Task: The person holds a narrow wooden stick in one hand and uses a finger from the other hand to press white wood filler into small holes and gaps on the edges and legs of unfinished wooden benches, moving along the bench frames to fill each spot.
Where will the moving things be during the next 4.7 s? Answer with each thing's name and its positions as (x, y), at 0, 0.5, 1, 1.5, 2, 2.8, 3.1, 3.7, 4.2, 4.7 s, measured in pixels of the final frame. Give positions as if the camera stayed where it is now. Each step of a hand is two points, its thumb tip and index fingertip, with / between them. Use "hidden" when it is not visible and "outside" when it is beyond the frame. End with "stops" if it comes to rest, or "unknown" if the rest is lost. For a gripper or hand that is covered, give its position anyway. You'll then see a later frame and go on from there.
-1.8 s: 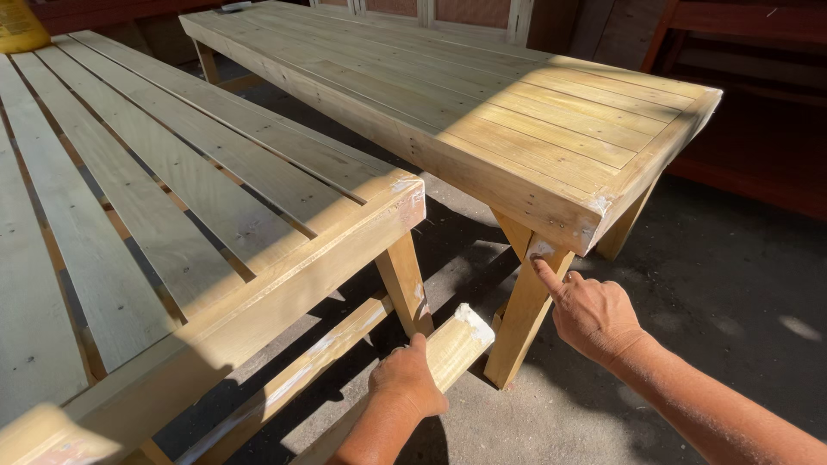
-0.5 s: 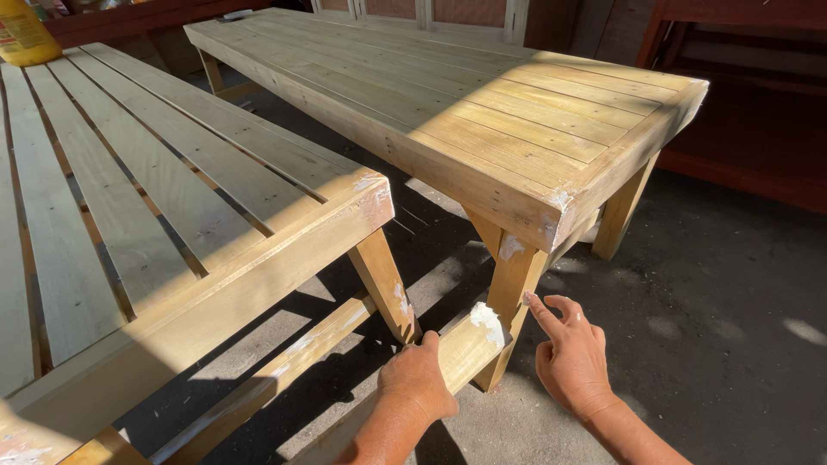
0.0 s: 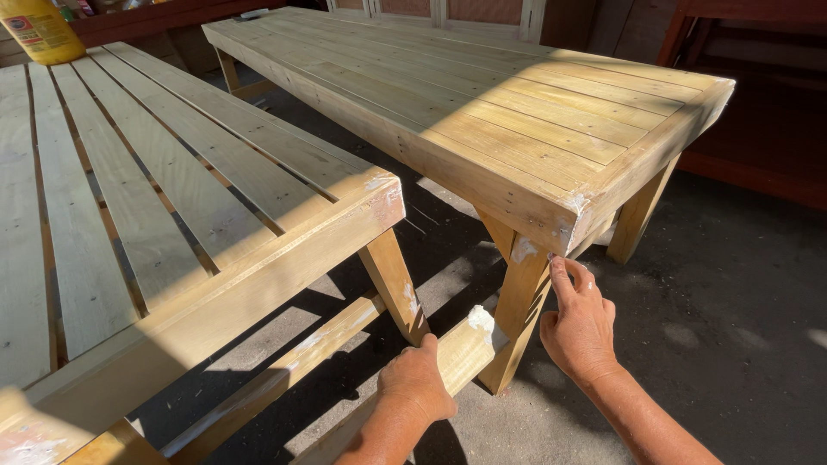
right hand: (564, 319)/(555, 256) (562, 311)/(565, 257) (547, 312)/(561, 245) (568, 325)/(571, 258) (522, 352)/(468, 321) (563, 306)/(569, 250) (552, 305)/(563, 246) (538, 315)/(555, 253) (540, 322)/(550, 261) (550, 324)/(538, 279)

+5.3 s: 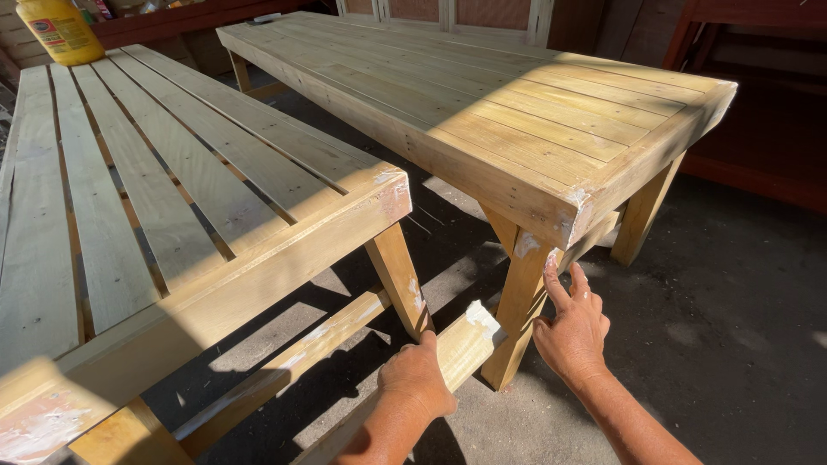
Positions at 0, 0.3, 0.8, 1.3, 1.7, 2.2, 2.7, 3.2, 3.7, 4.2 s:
right hand: (544, 327)/(547, 266) (551, 321)/(552, 272) (556, 329)/(559, 270) (549, 324)/(557, 254) (560, 321)/(557, 276) (532, 312)/(554, 253) (535, 331)/(541, 283) (529, 310)/(559, 255) (526, 307)/(554, 248) (582, 307)/(592, 262)

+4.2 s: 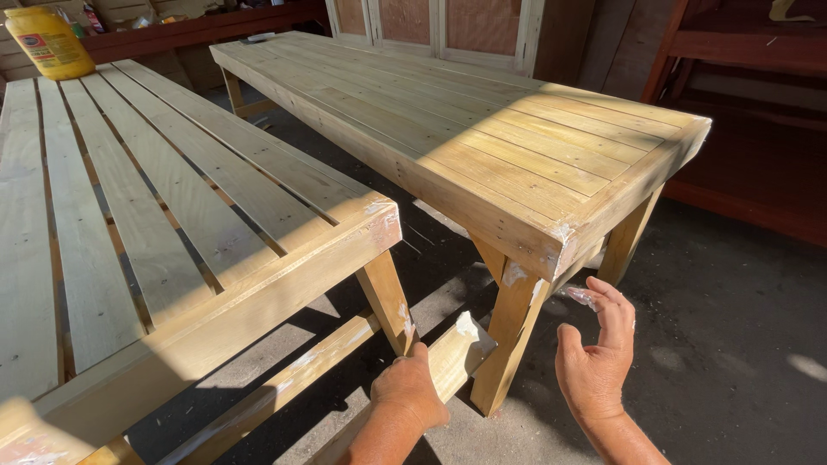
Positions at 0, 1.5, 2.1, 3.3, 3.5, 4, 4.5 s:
narrow pale wooden stick: (448, 362) (443, 365) (446, 366) (433, 363) (437, 362) (432, 360) (424, 373)
left hand: (435, 422)/(417, 359) (431, 425)/(411, 362) (434, 427)/(413, 361) (425, 424)/(399, 364) (427, 423)/(405, 365) (422, 420)/(399, 360) (414, 434)/(393, 374)
right hand: (570, 331)/(579, 287) (524, 341)/(561, 261) (532, 313)/(568, 237) (597, 304)/(568, 252) (603, 288)/(555, 254) (588, 324)/(566, 276) (526, 367)/(506, 327)

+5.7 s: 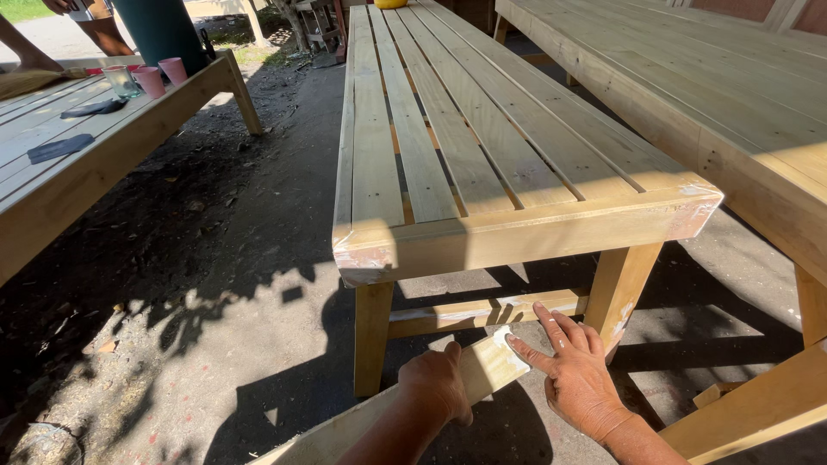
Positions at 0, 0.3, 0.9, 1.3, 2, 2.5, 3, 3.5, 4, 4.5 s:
narrow pale wooden stick: (481, 367) (431, 364) (387, 360) (349, 343) (343, 322) (340, 325) (337, 322) (341, 319) (340, 292) (337, 283)
left hand: (467, 425)/(451, 359) (413, 420)/(401, 345) (349, 407)/(363, 346) (304, 386)/(327, 319) (310, 369)/(315, 305) (307, 373)/(313, 322) (307, 369)/(309, 317) (314, 369)/(313, 315) (316, 338)/(310, 292) (317, 329)/(312, 280)
right hand: (559, 377)/(504, 336) (508, 357)/(459, 339) (478, 373)/(440, 340) (450, 392)/(414, 357) (492, 379)/(481, 361) (473, 349)/(473, 340) (481, 343)/(483, 337) (467, 366)/(454, 354) (405, 384)/(381, 363) (386, 289)/(390, 264)

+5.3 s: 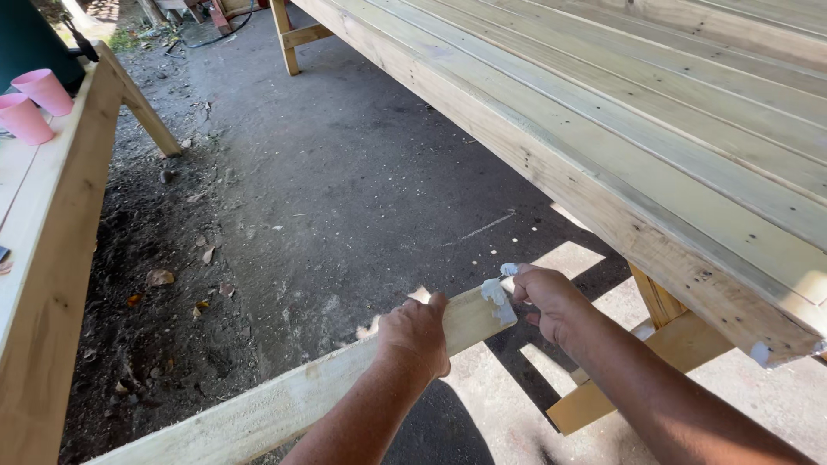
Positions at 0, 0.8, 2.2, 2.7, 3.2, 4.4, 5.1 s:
narrow pale wooden stick: (467, 318) (472, 278) (526, 287) (528, 308) (527, 310) (537, 315) (553, 314)
left hand: (439, 369)/(435, 307) (449, 316)/(447, 269) (484, 309)/(508, 268) (478, 324)/(511, 286) (477, 325)/(509, 287) (485, 332)/(520, 292) (495, 321)/(534, 287)
right hand: (517, 294)/(505, 272) (527, 273)/(524, 251) (556, 424)/(545, 409) (646, 457)/(651, 425) outside/(655, 423) (612, 463)/(636, 418) outside

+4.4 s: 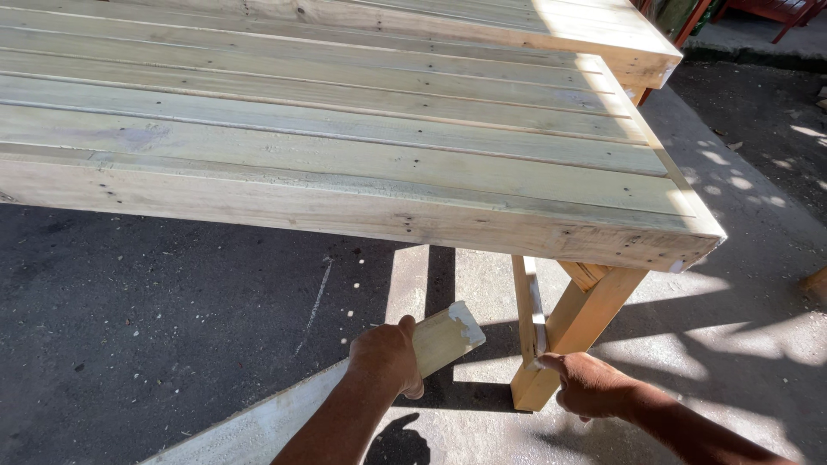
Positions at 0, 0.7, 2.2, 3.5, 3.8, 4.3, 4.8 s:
narrow pale wooden stick: (435, 340) (450, 328) (463, 325) (458, 325) (446, 326) (442, 323) (431, 319)
left hand: (412, 400)/(402, 332) (415, 382)/(412, 318) (428, 382)/(425, 314) (427, 385)/(421, 310) (415, 384)/(407, 314) (414, 386)/(404, 317) (403, 379)/(395, 309)
right hand: (564, 393)/(540, 345) (661, 322)/(688, 273) (618, 307)/(647, 230) (558, 294)/(545, 225) (518, 289)/(539, 227) (523, 300)/(530, 228) (518, 293)/(530, 228)

